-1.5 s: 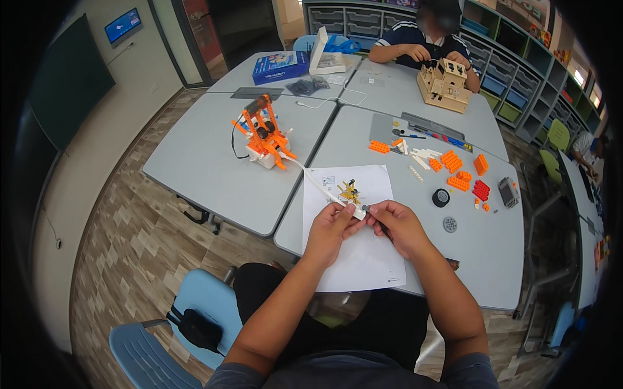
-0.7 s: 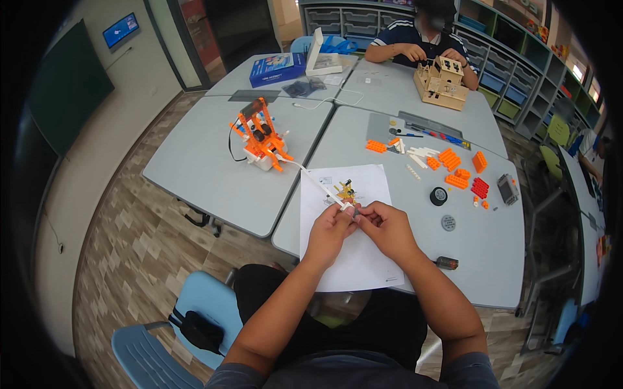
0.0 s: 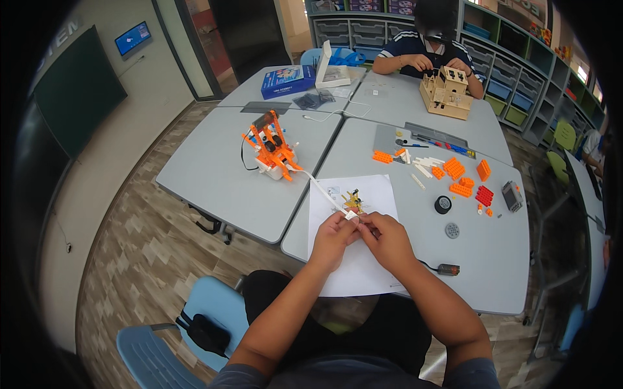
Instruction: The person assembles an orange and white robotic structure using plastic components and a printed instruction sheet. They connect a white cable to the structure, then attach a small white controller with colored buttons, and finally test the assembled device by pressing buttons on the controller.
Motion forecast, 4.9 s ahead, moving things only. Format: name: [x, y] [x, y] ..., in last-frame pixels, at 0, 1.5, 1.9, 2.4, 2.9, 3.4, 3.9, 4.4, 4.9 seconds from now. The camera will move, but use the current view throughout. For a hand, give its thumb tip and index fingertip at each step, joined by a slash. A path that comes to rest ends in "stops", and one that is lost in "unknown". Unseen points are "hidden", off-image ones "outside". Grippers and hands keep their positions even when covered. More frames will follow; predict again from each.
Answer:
white cable with connector: [325, 194] [329, 197] [326, 193] [330, 194] [334, 193] [337, 176] [334, 178] [317, 205] [316, 194]
gray motor with black cable: [448, 269] [430, 218] [389, 208] [396, 202] stops
black robot cable with gray plug: [242, 156] [242, 156] [242, 156] [242, 156] [242, 156] [242, 156] [225, 177] [264, 179] [278, 178]
left hand: [354, 218]/[358, 211] [352, 214]/[360, 206] [355, 215]/[359, 206] [361, 216]/[365, 206] [357, 213]/[368, 209] [252, 172]/[246, 168] [234, 185]/[247, 192] [285, 194]/[300, 185] [305, 199]/[305, 187]
right hand: [360, 229]/[361, 219] [427, 202]/[426, 200] [382, 216]/[384, 200] [364, 228]/[366, 214] [369, 230]/[363, 204] [371, 206]/[375, 187] [358, 214]/[362, 195] [336, 231]/[335, 213] [337, 218]/[341, 202]

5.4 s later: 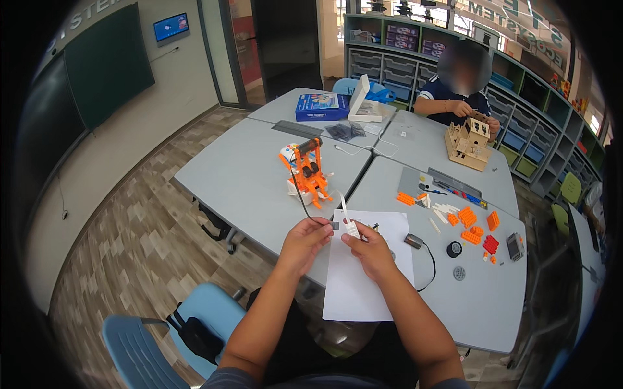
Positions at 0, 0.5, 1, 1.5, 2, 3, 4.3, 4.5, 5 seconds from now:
white cable with connector: [344, 202] [355, 202] [350, 199] [354, 199] [365, 213] [366, 211] [359, 219] [353, 218] [312, 239]
black robot cable with gray plug: [301, 199] [305, 201] [310, 200] [310, 200] [305, 199] [308, 199] [302, 203] [287, 201] [273, 194]
left hand: [327, 227]/[325, 222] [331, 228]/[332, 221] [335, 233]/[337, 223] [336, 233]/[337, 226] [336, 229]/[335, 223] [341, 231]/[339, 222] [301, 216]/[274, 191] [318, 210]/[278, 172] [306, 202]/[277, 164]
right hand: [342, 238]/[343, 223] [353, 229]/[346, 224] [350, 229]/[345, 221] [353, 227]/[346, 219] [356, 226]/[353, 226] [348, 230]/[347, 221] [360, 228]/[355, 232] [351, 227]/[344, 231] [324, 253]/[327, 257]

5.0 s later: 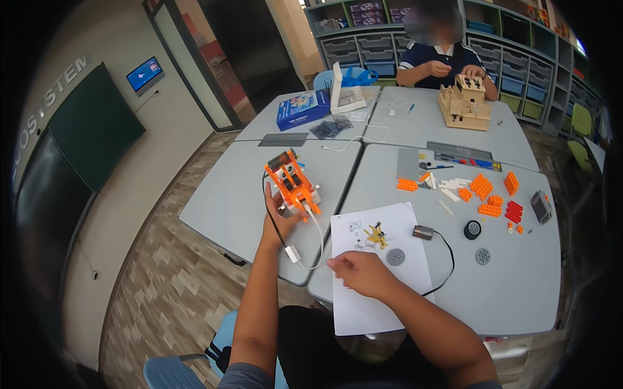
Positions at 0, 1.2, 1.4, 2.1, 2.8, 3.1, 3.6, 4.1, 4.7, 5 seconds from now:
orange and white brick robot: [292, 185] [288, 188] [289, 188] [287, 187] [284, 185] stops
white cable with connector: [320, 249] [301, 247] [302, 247] [304, 246] [305, 245] [306, 246] [295, 253] [284, 243] stops
black robot cable with gray plug: [269, 214] [252, 216] [254, 214] [255, 213] [256, 212] [256, 211] [252, 212] [253, 190] stops
white controller with colored buttons and blue arms: [269, 170] [269, 170] [269, 170] [269, 170] [269, 170] [269, 170] [269, 170] [267, 168] [265, 166] [218, 218]
left hand: [304, 214]/[267, 182] [307, 216]/[285, 191] [308, 216]/[285, 191] [305, 216]/[284, 191] [304, 213]/[284, 191] [304, 214]/[285, 189] [296, 212]/[276, 189] [255, 208]/[253, 194] [273, 185]/[268, 164] [231, 229]/[212, 212]
right hand: [329, 266]/[336, 268] [320, 215]/[327, 193] [321, 214]/[328, 193] [319, 215]/[327, 193] [319, 214]/[326, 191] [319, 214]/[326, 191] [319, 223]/[323, 199] [336, 214]/[333, 206] [337, 214]/[334, 207] [351, 169]/[353, 166]

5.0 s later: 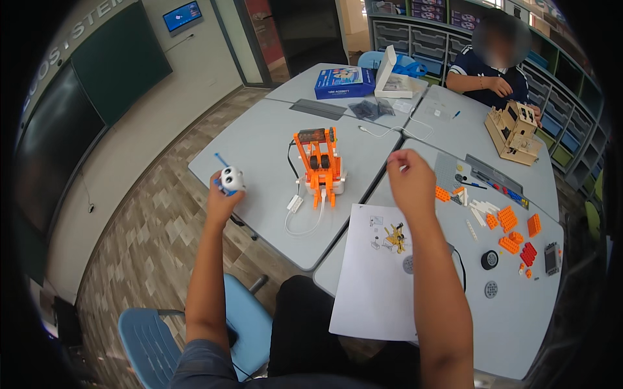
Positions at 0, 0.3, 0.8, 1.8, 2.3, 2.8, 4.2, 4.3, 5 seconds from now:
white controller with colored buttons and blue arms: [231, 180] [238, 257] [395, 281] [412, 282] [417, 281] [417, 283] [414, 283] [414, 277] [411, 291]
left hand: [242, 193]/[225, 171] [233, 263]/[242, 237] [407, 287]/[388, 247] [415, 295]/[408, 251] stops
right hand: [390, 162]/[392, 159] [473, 180]/[471, 181] [416, 272]/[416, 261] [441, 258]/[443, 250] [441, 259]/[445, 250] [441, 258]/[445, 250] [440, 258]/[446, 251] [440, 258]/[446, 251] [534, 259]/[529, 248]

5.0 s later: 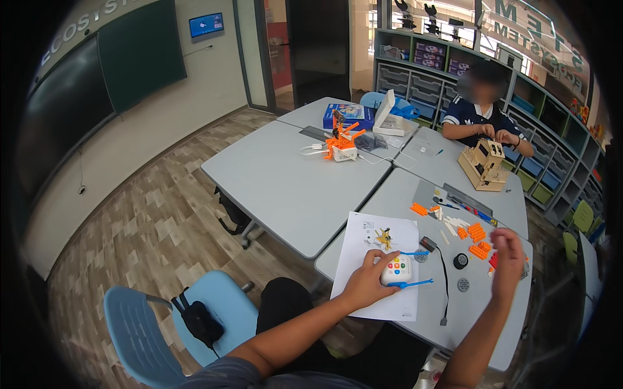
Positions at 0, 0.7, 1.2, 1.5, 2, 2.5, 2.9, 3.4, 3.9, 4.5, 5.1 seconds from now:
white controller with colored buttons and blue arms: [397, 269] [390, 271] [388, 271] [389, 271] [385, 271] [386, 272] [385, 272] [383, 268] [380, 258] stops
left hand: [397, 291]/[397, 253] [394, 291]/[395, 253] [394, 291]/[394, 253] [395, 291]/[395, 253] [390, 292]/[391, 254] [391, 292]/[391, 254] [391, 292]/[390, 254] [389, 291]/[388, 252] [378, 274]/[377, 234] [323, 215]/[317, 205] [324, 215]/[318, 205]

